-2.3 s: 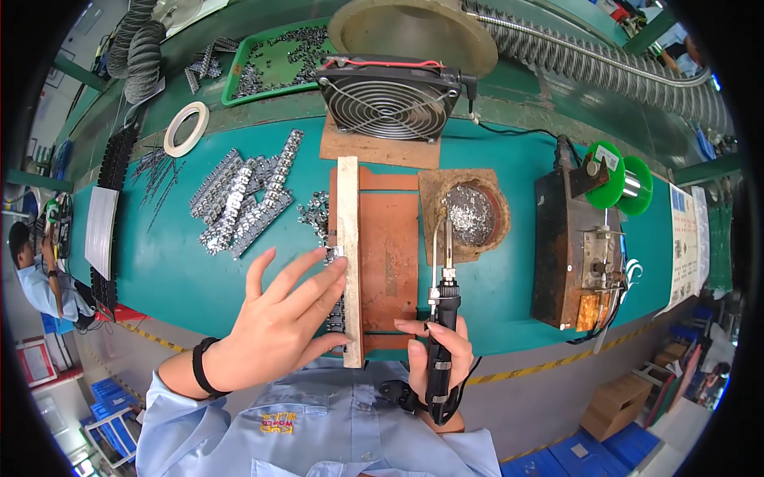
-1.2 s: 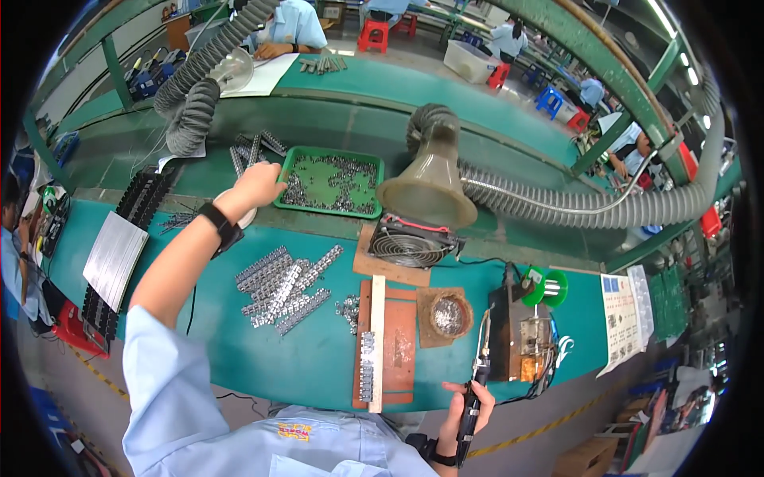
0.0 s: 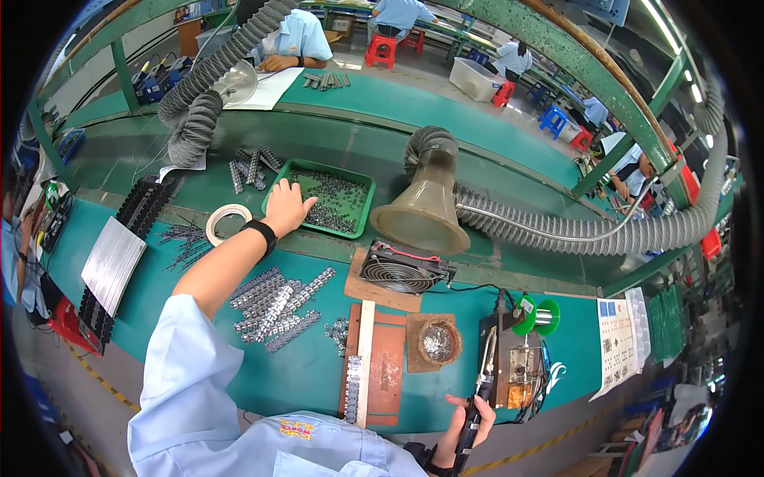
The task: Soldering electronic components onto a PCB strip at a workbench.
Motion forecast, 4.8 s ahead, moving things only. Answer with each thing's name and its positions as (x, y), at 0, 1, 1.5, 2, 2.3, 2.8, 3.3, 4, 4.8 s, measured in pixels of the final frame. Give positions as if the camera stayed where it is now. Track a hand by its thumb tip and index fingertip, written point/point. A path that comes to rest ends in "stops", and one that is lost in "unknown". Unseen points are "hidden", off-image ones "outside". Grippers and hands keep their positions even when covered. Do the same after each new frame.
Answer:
black soldering iron: (483, 388) (500, 393) (491, 402) (487, 414) (482, 409) (448, 392) (431, 381) (421, 381) (405, 377)
handful of small black components: (298, 197) (334, 219) (319, 206) (344, 308) (344, 324) (336, 330) stops
left hand: (311, 202)/(296, 192) (346, 214)/(335, 217) (335, 203)/(316, 217) (360, 306)/(340, 320) (362, 311)/(351, 323) (324, 303)/(341, 319) (284, 333)/(281, 325) (334, 353)/(335, 351) (348, 343)/(345, 342)
right hand: (460, 408)/(474, 400) (481, 408)/(494, 403) (473, 415)/(486, 409) (466, 431)/(480, 423) (461, 428)/(476, 417) (428, 415)/(444, 403) (411, 403)/(428, 391) (402, 403)/(416, 393) (394, 405)/(413, 383)

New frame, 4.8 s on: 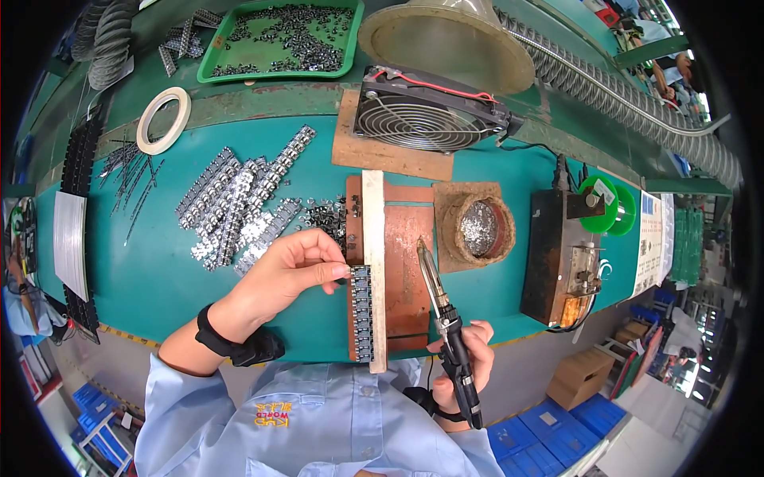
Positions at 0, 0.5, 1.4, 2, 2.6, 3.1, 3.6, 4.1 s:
black soldering iron: (449, 324) (440, 321) (425, 297) (427, 294) (430, 289) (433, 290) stops
small black component: (345, 279) (344, 269) (339, 329) (342, 314) (349, 300) (338, 269) (353, 274) (358, 267)
left hand: (345, 268)/(340, 265) (338, 268)/(335, 263) (323, 331)/(329, 319) (328, 315)/(331, 312) (333, 302)/(341, 291) (328, 274)/(333, 266) (347, 267)/(345, 262) (351, 268)/(350, 263)
right hand: (432, 382)/(462, 334) (411, 355)/(445, 335) (393, 341)/(413, 323) (393, 335)/(413, 321) (400, 330)/(420, 318) stops

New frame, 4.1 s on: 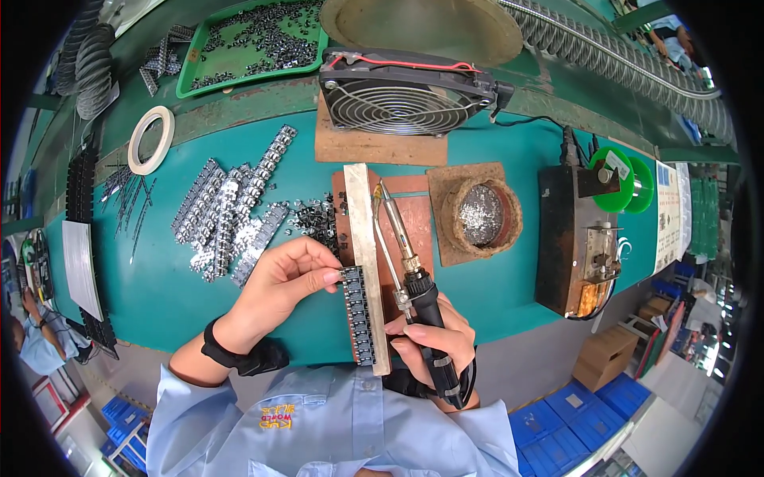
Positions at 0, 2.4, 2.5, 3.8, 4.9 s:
black soldering iron: (421, 291) (388, 351) (389, 351) (433, 318) (440, 313)
gray PCB strip: (260, 243) (260, 243) (260, 243) (269, 228) (315, 302)
left hand: (334, 275)/(333, 269) (319, 280)/(318, 272) (319, 281)/(319, 273) (289, 265)/(289, 258) (333, 297)/(333, 279)
right hand: (385, 338)/(403, 327) (388, 388)/(406, 362) (389, 389)/(408, 361) (414, 355)/(449, 329) (423, 344)/(456, 323)

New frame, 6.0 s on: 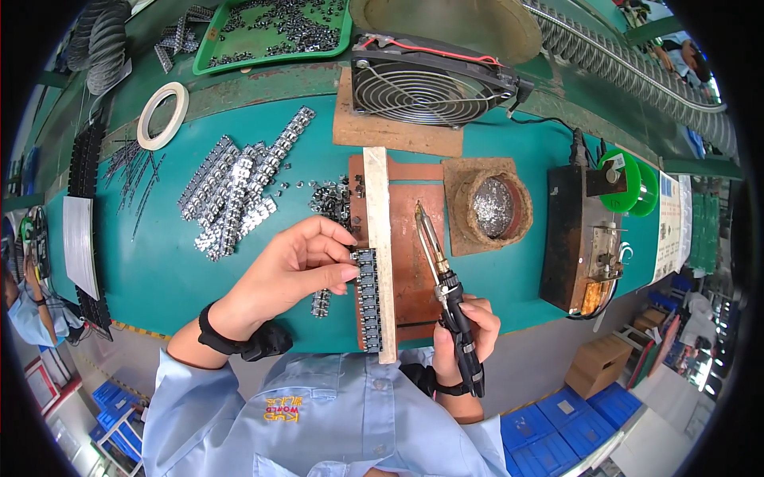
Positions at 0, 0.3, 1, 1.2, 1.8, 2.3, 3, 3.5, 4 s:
black soldering iron: (449, 293) (449, 295) (404, 342) (402, 342) (404, 346) (404, 343) (449, 342) (473, 349) (470, 345)
gray PCB strip: (326, 280) (326, 280) (326, 280) (326, 280) (326, 280) (326, 280) (326, 280) (321, 270) (256, 227)
left hand: (348, 270)/(351, 245) (346, 269)/(348, 244) (335, 272)/(335, 245) (334, 271)/(335, 246) (333, 270)/(334, 247) (336, 272)/(336, 246) (321, 274)/(316, 241) (319, 300)/(312, 267) (279, 280)/(271, 260)
right hand: (431, 330)/(463, 305) (431, 331)/(463, 307) (404, 377)/(426, 356) (400, 377)/(423, 355) (401, 385)/(425, 359) (404, 385)/(426, 359) (430, 380)/(465, 357) (456, 386)/(488, 365) (453, 383)/(485, 360)

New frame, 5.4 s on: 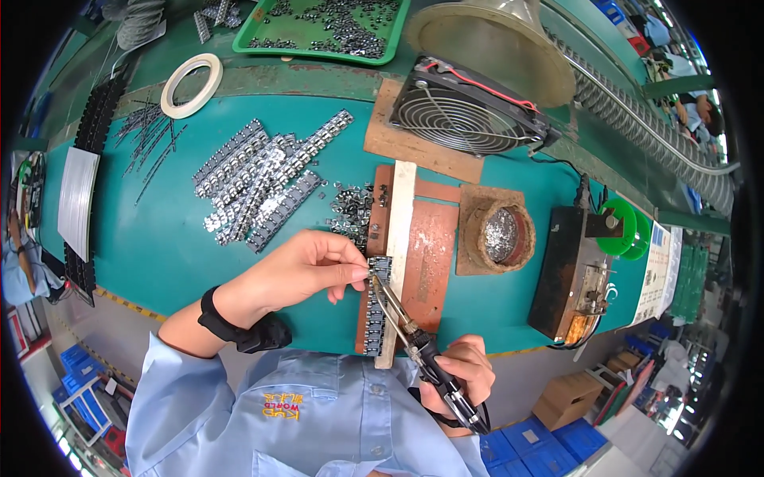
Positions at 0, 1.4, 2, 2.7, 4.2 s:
black soldering iron: (420, 346) (500, 318) (476, 313) stops
left hand: (364, 271)/(365, 278) (361, 277)/(364, 282) (322, 266)/(321, 251) (363, 288)/(369, 287) (374, 284)/(374, 267)
right hand: (414, 379)/(441, 359) (471, 342)/(505, 333) (454, 340)/(484, 327) (456, 337)/(489, 324) (454, 334)/(486, 321)

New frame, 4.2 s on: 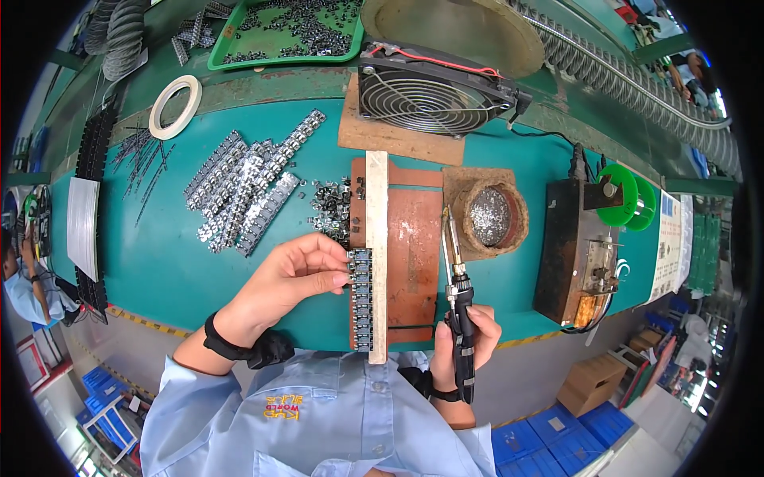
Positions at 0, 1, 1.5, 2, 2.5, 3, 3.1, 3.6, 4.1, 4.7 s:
black soldering iron: (460, 296) (396, 347) (395, 348) (395, 351) (453, 313) (449, 313) (449, 310) (455, 359) (450, 332) (452, 316)
small black component: hidden hidden hidden hidden hidden hidden hidden (292, 279) (328, 302) (349, 302)
right hand: (438, 326)/(470, 310) (392, 381)/(413, 362) (392, 383)/(414, 363) (390, 385)/(415, 365) (432, 353)/(465, 330) (429, 346)/(462, 324) (429, 346)/(461, 325) (440, 383)/(466, 366) (436, 362)/(465, 340) (433, 350)/(464, 327)

